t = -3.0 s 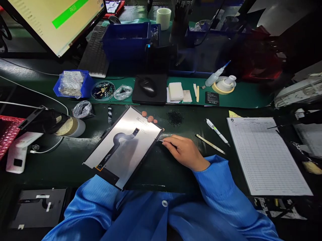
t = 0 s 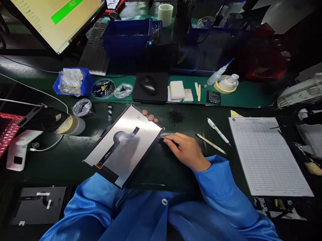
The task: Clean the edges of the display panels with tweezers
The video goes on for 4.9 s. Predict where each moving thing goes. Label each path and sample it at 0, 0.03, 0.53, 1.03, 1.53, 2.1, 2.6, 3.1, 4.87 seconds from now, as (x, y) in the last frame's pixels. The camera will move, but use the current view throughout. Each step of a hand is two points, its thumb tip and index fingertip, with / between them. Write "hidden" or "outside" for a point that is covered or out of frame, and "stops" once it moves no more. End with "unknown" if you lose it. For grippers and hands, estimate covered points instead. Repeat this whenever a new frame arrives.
display panel with silver back and flex cable: (124, 146) (124, 146) (124, 146) (124, 146) (124, 146) (124, 146) (124, 146) (124, 146) (162, 148)
metal tweezers: (165, 139) (164, 139) (163, 141) (165, 139) (164, 138) (164, 139) (164, 138) (164, 140) (209, 186)
left hand: (133, 118)/(143, 114) (133, 118)/(143, 114) (133, 118)/(143, 114) (134, 118)/(143, 114) (132, 114)/(143, 114) (135, 115)/(144, 114) (134, 116)/(144, 114) (133, 117)/(144, 115) (154, 178)/(155, 166)
right hand: (165, 140)/(161, 140) (165, 140)/(161, 140) (163, 145)/(157, 141) (165, 141)/(161, 138) (165, 141)/(161, 139) (164, 141)/(160, 141) (164, 142)/(160, 139) (164, 142)/(161, 140) (210, 166)/(206, 177)

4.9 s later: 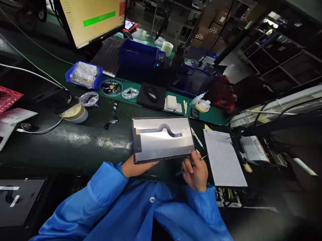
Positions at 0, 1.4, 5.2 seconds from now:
display panel with silver back and flex cable: (163, 139) (167, 145) hidden
metal tweezers: (193, 164) (192, 168) (142, 158)
right hand: (195, 150)/(191, 160) (191, 156)/(188, 159) (129, 155)/(129, 154)

